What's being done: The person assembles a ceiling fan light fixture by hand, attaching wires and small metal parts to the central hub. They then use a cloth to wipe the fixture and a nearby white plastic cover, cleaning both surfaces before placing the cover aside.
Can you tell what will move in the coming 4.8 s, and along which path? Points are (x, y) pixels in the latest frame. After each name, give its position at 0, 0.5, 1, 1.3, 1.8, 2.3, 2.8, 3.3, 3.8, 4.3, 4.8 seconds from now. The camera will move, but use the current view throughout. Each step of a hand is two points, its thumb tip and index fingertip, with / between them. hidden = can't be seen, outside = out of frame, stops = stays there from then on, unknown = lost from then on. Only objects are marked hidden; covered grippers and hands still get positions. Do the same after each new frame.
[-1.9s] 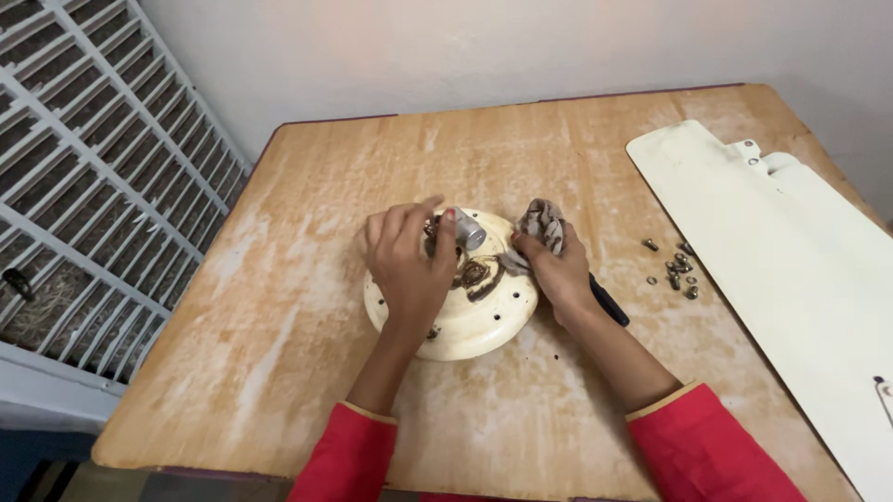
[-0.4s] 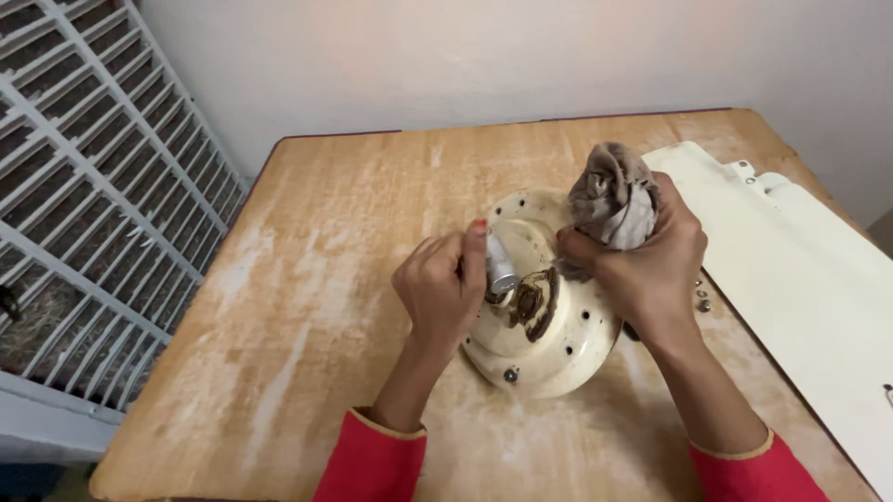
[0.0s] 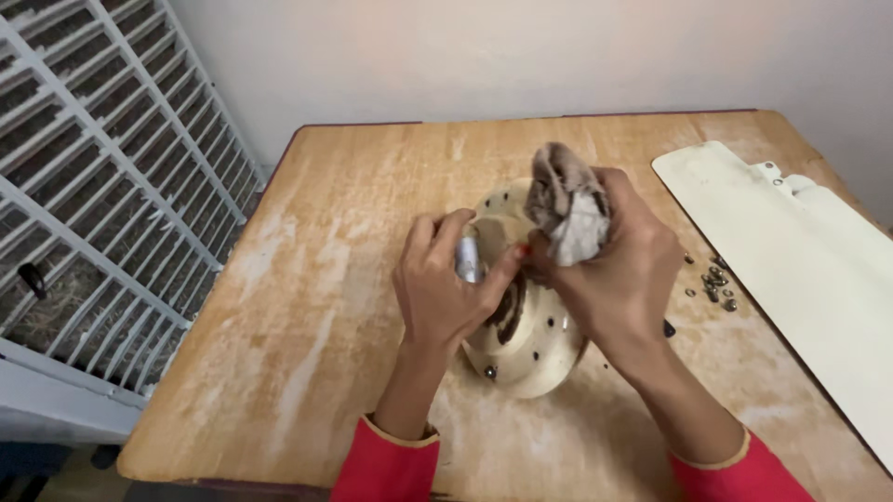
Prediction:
round cream fan motor hub: (522, 293) (486, 308) (470, 294) (448, 289) (474, 291) (477, 262) (447, 273) (442, 276) (445, 286) (471, 287) (455, 262)
crumpled grey-brown cloth: (567, 204) (479, 205) (510, 205) (522, 227) (514, 277) (465, 319) (508, 222) (488, 251) (476, 224) (521, 197) (500, 283)
left hand: (510, 244)/(467, 217) (491, 302)/(449, 215) (502, 317)/(443, 196) (452, 282)/(416, 211) (502, 251)/(474, 224) (459, 218)/(454, 208) (441, 239)/(425, 205) (437, 239)/(408, 213) (439, 256)/(407, 213) (478, 273)/(447, 217) (458, 224)/(421, 180)
right hand: (526, 233)/(572, 180) (462, 258)/(491, 177) (507, 208)/(506, 165) (539, 206)/(505, 192) (511, 289)/(499, 240) (449, 341)/(456, 304) (503, 233)/(502, 207) (479, 268)/(500, 208) (477, 224)/(463, 204) (529, 205)/(516, 168) (490, 296)/(509, 248)

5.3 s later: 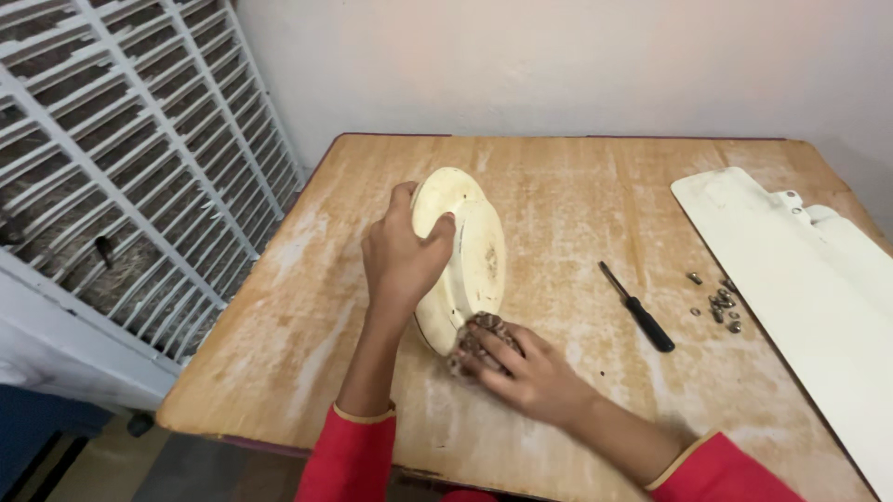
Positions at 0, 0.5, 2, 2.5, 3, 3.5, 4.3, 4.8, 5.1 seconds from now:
round cream fan motor hub: (459, 265) (479, 263) (525, 298) (499, 294) (467, 291) (469, 300) (453, 289) (471, 269) (478, 271)
crumpled grey-brown cloth: (479, 343) (508, 276) (574, 236) (581, 248) (548, 256) (560, 337) (564, 291) (532, 232) (508, 219)
left hand: (448, 216)/(418, 186) (475, 240)/(444, 196) (557, 335)/(575, 277) (536, 341)/(557, 305) (543, 363)/(548, 314) (514, 370)/(523, 346) (542, 337)/(527, 285) (516, 335)/(527, 292) (520, 350)/(529, 307)
right hand: (484, 371)/(467, 350) (504, 292)/(506, 244) (578, 241)/(562, 235) (556, 266)/(541, 259) (542, 252)/(541, 240) (555, 344)/(559, 323) (556, 321)/(555, 275) (524, 234)/(516, 222) (503, 213)/(496, 224)

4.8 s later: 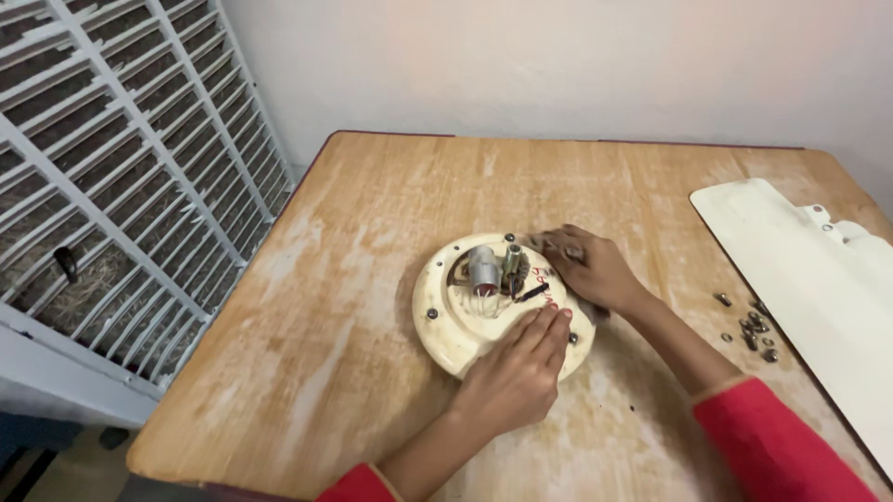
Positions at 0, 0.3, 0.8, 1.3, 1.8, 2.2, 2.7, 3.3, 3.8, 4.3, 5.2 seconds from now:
round cream fan motor hub: (502, 304) (507, 308) (503, 314) (491, 321) (455, 288) (432, 274) (399, 264) (406, 259) stops
crumpled grey-brown cloth: (558, 250) (530, 234) (593, 277) (617, 356) (607, 359) (599, 360) (585, 349) (744, 360) (871, 382) outside outside
black-handled screwdriver: (691, 359) (691, 359) (691, 359) (691, 359) (691, 359) (691, 359) (691, 359) (683, 345) (678, 336) (757, 386) (697, 303)
left hand: (545, 371)/(557, 322) (550, 387)/(560, 339) (562, 367)/(567, 325) (566, 332)/(556, 301) (520, 293)/(514, 266) (501, 277)/(489, 252) (468, 260)/(455, 231) (654, 358)/(648, 312) (686, 365)/(712, 363) (770, 427)/(809, 427) (837, 430)/(878, 387)
right hand: (550, 253)/(539, 239) (525, 228)/(515, 238) (586, 271)/(578, 283) (599, 323)/(593, 333) (601, 343)/(603, 332) (587, 362)/(605, 324) (576, 372)/(593, 318) (729, 369)/(727, 337) (867, 381)/(882, 332) outside outside

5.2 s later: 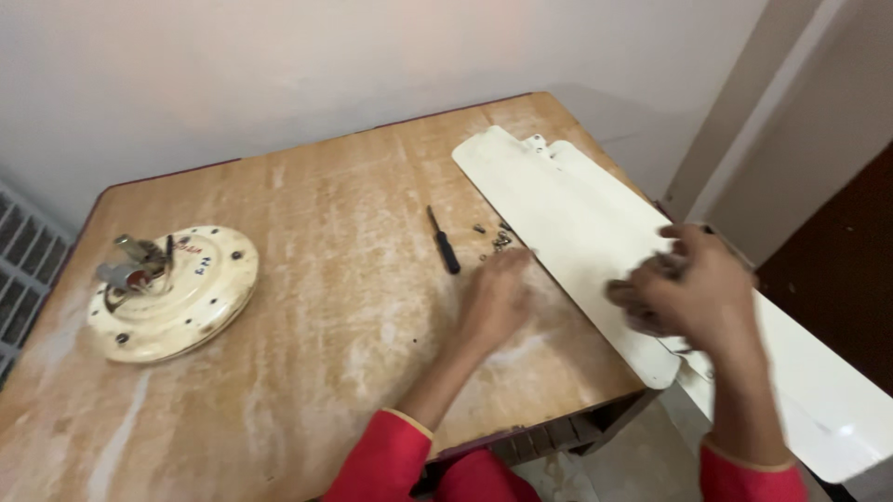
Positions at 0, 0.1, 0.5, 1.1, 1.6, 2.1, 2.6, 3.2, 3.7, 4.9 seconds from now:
crumpled grey-brown cloth: (650, 293) (696, 307) (731, 314) (614, 310) (422, 354) (321, 324) (288, 364) (260, 318) (198, 402) outside
white fan blade with gold trim: (569, 240) (569, 240) (578, 235) (559, 219) (415, 213) (324, 326) (335, 339) (325, 339) (338, 331) (335, 328)
left hand: (520, 290)/(532, 250) (606, 330)/(589, 271) (693, 387)/(656, 300) (643, 370)/(648, 328) (459, 360)/(437, 339) (283, 494)/(252, 466) outside/(217, 501) outside/(144, 496) outside/(129, 490) outside
right hand: (639, 273)/(667, 231) (685, 284)/(715, 258) (709, 287)/(711, 293) (598, 275)/(621, 276) (407, 308)/(394, 289) (305, 295)/(305, 286) (276, 354)/(283, 338) (254, 291)/(255, 284) (193, 425)/(175, 418) outside

